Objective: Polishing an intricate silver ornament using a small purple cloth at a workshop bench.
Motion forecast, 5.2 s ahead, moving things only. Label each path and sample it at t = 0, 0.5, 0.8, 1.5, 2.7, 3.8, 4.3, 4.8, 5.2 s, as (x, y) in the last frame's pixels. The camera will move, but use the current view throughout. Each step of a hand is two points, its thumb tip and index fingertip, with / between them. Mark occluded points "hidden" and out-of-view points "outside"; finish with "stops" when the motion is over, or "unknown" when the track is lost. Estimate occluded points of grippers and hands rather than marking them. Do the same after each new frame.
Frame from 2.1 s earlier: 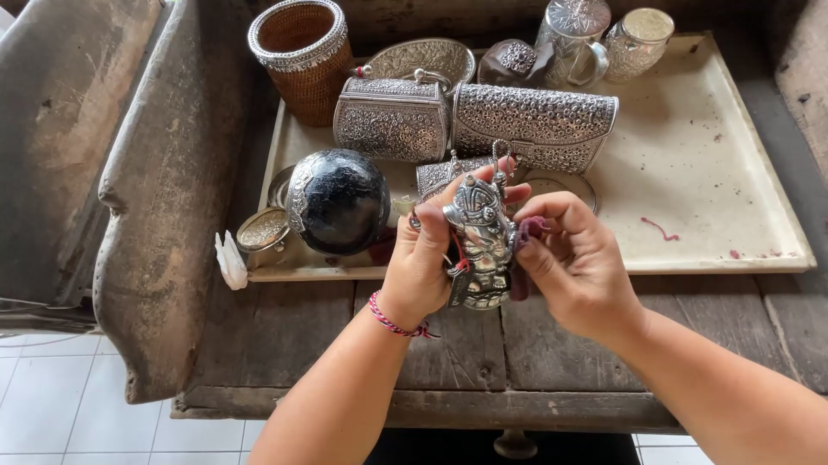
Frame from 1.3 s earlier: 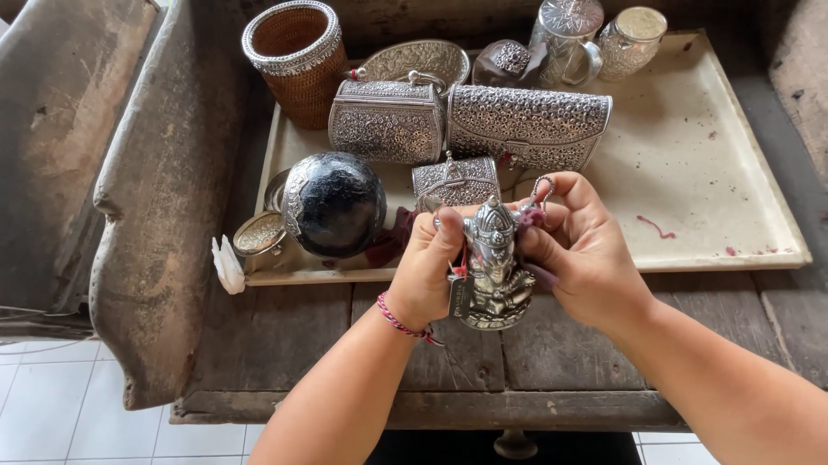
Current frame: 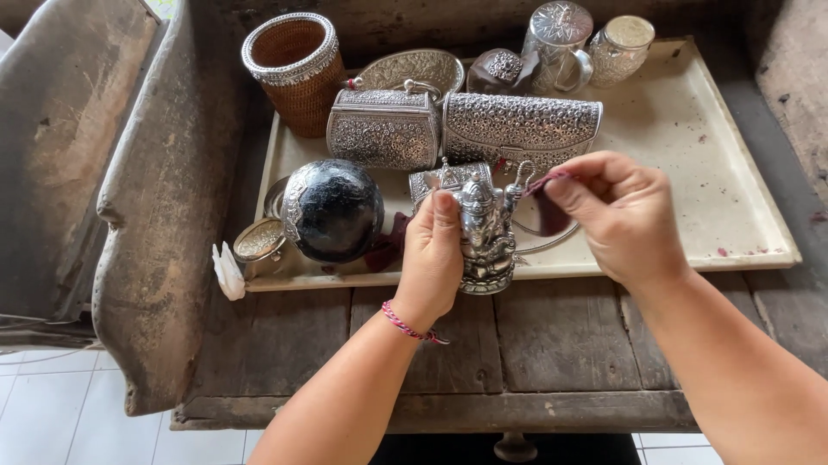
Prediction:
silver Ganesha figurine: (484, 239) (489, 241) (501, 245) (479, 241) (507, 253) (504, 249) stops
small purple polishing cloth: (549, 207) (557, 180) (532, 194) (494, 229) (529, 235) (523, 249) (502, 249) (495, 229) (517, 237)
left hand: (443, 198)/(456, 229) (455, 199)/(468, 230) (476, 208)/(479, 232) (443, 189)/(466, 214) (481, 211)/(489, 235) (467, 203)/(478, 229) (459, 195)/(479, 225) (453, 195)/(475, 219) (462, 198)/(480, 226)
right hand: (552, 189)/(556, 175) (556, 179)/(554, 174) (534, 192)/(538, 179) (500, 232)/(502, 227) (528, 228)/(518, 206) (513, 253)/(502, 199) (504, 246)/(500, 187) (500, 241)/(503, 186) (502, 248)/(508, 189)

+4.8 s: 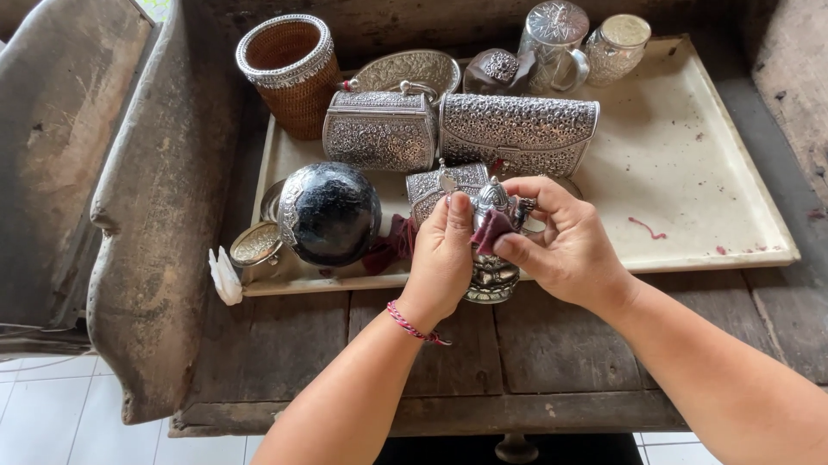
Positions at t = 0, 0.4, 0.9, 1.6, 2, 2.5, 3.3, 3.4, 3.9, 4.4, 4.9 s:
silver Ganesha figurine: (490, 248) (495, 250) (498, 254) (485, 252) (482, 248) (480, 245) (482, 253) (492, 263) (488, 261) (479, 252) (470, 231)
small purple polishing cloth: (492, 231) (514, 239) (525, 245) (510, 226) (514, 217) (509, 215) (508, 237) (505, 268) (510, 254) (516, 242) (526, 196)
left hand: (449, 196)/(472, 220) (459, 200)/(477, 227) (469, 202)/(481, 231) (449, 203)/(470, 230) (442, 194)/(474, 213) (441, 193)/(471, 205) (444, 204)/(474, 223) (462, 212)/(487, 234) (457, 208)/(487, 232) (443, 188)/(486, 216) (416, 183)/(474, 184)
right hand: (497, 243)/(499, 188) (499, 250)/(504, 190) (502, 258)/(503, 204) (506, 228)/(518, 200) (509, 230)/(506, 195) (505, 212)/(500, 187) (495, 260)/(500, 227) (492, 285)/(496, 236) (500, 271)/(514, 241) (501, 249)/(503, 227) (514, 204)/(520, 194)

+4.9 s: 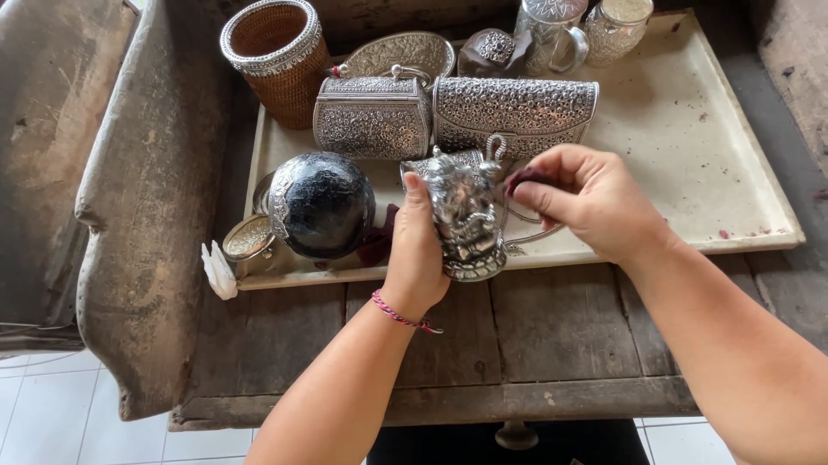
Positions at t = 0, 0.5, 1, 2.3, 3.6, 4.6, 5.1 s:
silver Ganesha figurine: (467, 220) (473, 198) (467, 196) (480, 190) (485, 189) (492, 193) (513, 201)
small purple polishing cloth: (525, 182) (497, 222) (508, 227) (501, 227) (512, 222) (509, 223) (506, 199)
left hand: (411, 171)/(471, 170) (448, 187)/(456, 165) (504, 228)/(461, 178) (466, 203)/(457, 175) (445, 190)/(451, 153) (456, 194)/(459, 151) (489, 209)/(487, 163)
right hand: (512, 191)/(519, 180) (493, 218)/(510, 177) (505, 214)/(499, 192) (492, 222)/(502, 175) (511, 227)/(502, 165) (510, 226)/(514, 171) (513, 209)/(529, 173)

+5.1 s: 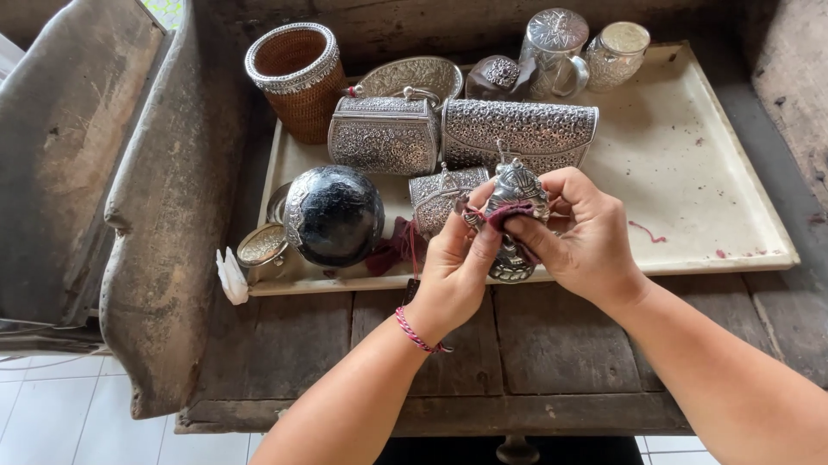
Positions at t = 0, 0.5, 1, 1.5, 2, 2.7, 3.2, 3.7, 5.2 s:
silver Ganesha figurine: (514, 217) (509, 216) (504, 217) (489, 211) (493, 213) (506, 222) (511, 225) stops
small purple polishing cloth: (507, 216) (507, 216) (510, 215) (507, 219) (519, 209) (523, 220) (549, 214) (545, 214) (530, 218)
left hand: (490, 224)/(489, 181) (488, 222)/(489, 178) (529, 261)/(492, 181) (500, 243)/(473, 193) (521, 242)/(484, 186) (514, 259)/(493, 202) (508, 263)/(499, 203) (514, 263)/(507, 204) (512, 263)/(508, 202)
right hand: (513, 225)/(528, 192) (502, 223)/(524, 198) (512, 216)/(530, 203) (502, 220)/(511, 201) (509, 205)/(519, 198) (518, 220)/(527, 167) (545, 203)/(530, 188) (540, 215)/(529, 187) (521, 225)/(529, 184)

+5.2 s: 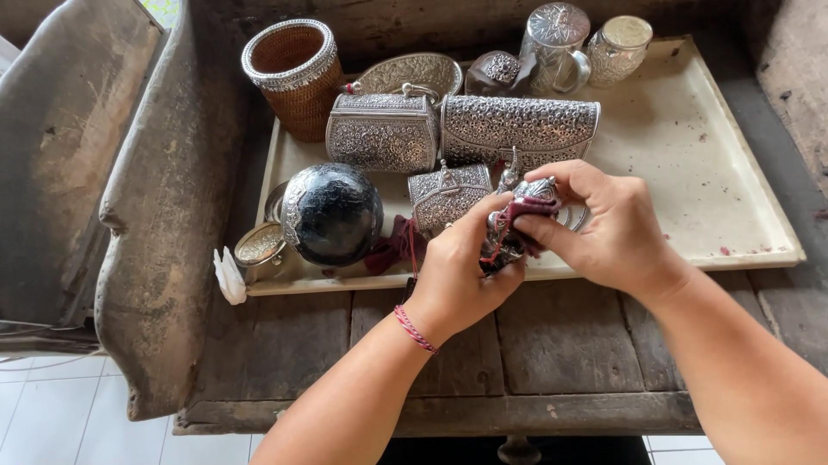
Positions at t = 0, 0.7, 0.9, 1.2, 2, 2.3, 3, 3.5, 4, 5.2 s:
small purple polishing cloth: (529, 214) (548, 217) (542, 210) (552, 203) (591, 199) (551, 200) (595, 194) (553, 208) (565, 211) (566, 192)
left hand: (512, 261)/(507, 199) (516, 259)/(501, 196) (517, 258)/(496, 195) (526, 260)/(507, 195) (519, 265)/(508, 204) (519, 263)/(509, 203) (507, 265)/(513, 209) (505, 261)/(508, 209) (513, 263)/(527, 222) (527, 264)/(500, 205)
right hand: (520, 222)/(528, 180) (544, 231)/(523, 174) (538, 215)/(530, 171) (548, 214)/(531, 178) (584, 192)/(585, 174) (571, 229)/(549, 207) (561, 202)/(561, 197) (562, 210)/(549, 183) (563, 219)/(558, 208) (587, 210)/(557, 214)

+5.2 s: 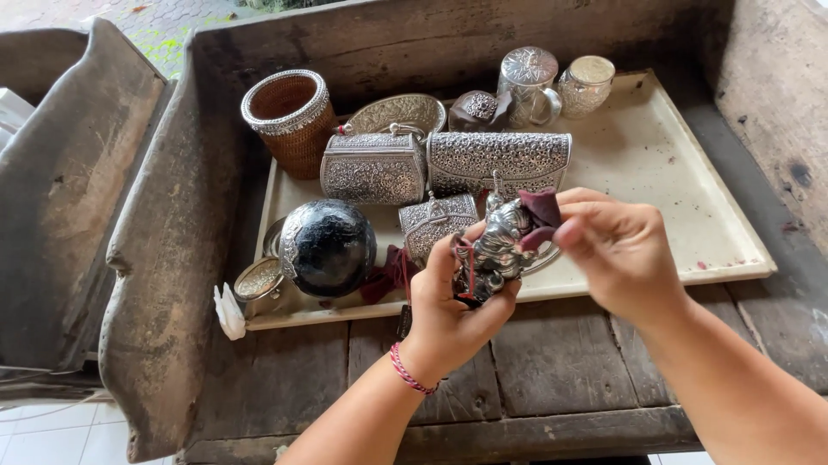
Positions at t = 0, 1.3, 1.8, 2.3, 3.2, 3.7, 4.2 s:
silver Ganesha figurine: (497, 248) (506, 250) (513, 252) (505, 264) (499, 260) (486, 249) (503, 249)
small purple polishing cloth: (540, 217) (576, 179) (551, 219) (538, 239) (529, 228) (508, 223) (522, 246)
left hand: (511, 285)/(482, 231) (517, 285)/(497, 238) (515, 290)/(497, 240) (515, 295)/(499, 242) (507, 289)/(494, 233) (504, 275)/(480, 229) (498, 286)/(488, 231)
right hand: (559, 232)/(534, 237) (586, 193)/(583, 179) (543, 217)/(525, 206) (537, 242)/(519, 226) (522, 219)/(512, 209) (511, 249)/(516, 217) (503, 256)/(509, 210)

